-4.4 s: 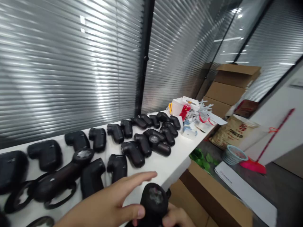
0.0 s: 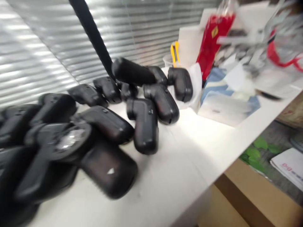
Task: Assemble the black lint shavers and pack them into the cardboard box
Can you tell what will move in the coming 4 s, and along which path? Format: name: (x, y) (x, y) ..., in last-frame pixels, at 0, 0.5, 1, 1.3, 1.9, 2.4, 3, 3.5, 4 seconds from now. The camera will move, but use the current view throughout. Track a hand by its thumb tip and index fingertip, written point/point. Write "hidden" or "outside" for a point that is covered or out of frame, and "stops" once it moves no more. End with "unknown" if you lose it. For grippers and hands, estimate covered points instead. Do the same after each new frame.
black lint shaver: (144, 125) (144, 125) (144, 118) (143, 117) hidden hidden hidden hidden hidden

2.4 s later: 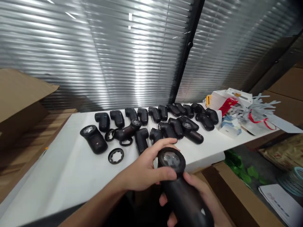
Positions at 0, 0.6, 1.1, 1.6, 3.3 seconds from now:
black lint shaver: (182, 192) (175, 220) (168, 199) (168, 186) (172, 173)
left hand: (182, 179)/(178, 144) outside/(178, 201) outside/(167, 183) (175, 209)/(164, 163) (169, 162)/(175, 143)
right hand: (179, 171)/(159, 181) outside/(170, 180) unknown

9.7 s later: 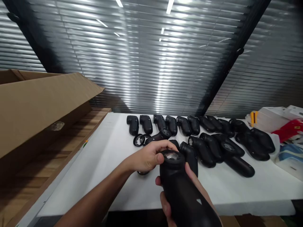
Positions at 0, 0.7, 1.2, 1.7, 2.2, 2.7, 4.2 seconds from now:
black lint shaver: (184, 192) (181, 197) outside outside outside (199, 218) (191, 203)
left hand: (166, 159)/(181, 155) (185, 191)/(183, 173) outside/(202, 213) outside (204, 209)/(214, 199) (196, 176)/(200, 180) (188, 175)/(196, 168)
right hand: (180, 162)/(155, 184) (180, 171)/(166, 210) unknown

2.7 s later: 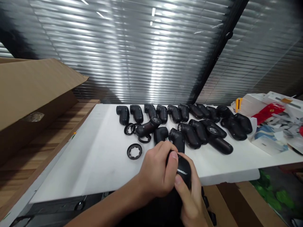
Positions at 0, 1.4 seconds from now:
black lint shaver: (174, 186) (169, 177)
left hand: (175, 154)/(180, 157) (169, 154)/(176, 148)
right hand: (176, 171)/(177, 154) (175, 160)/(172, 147)

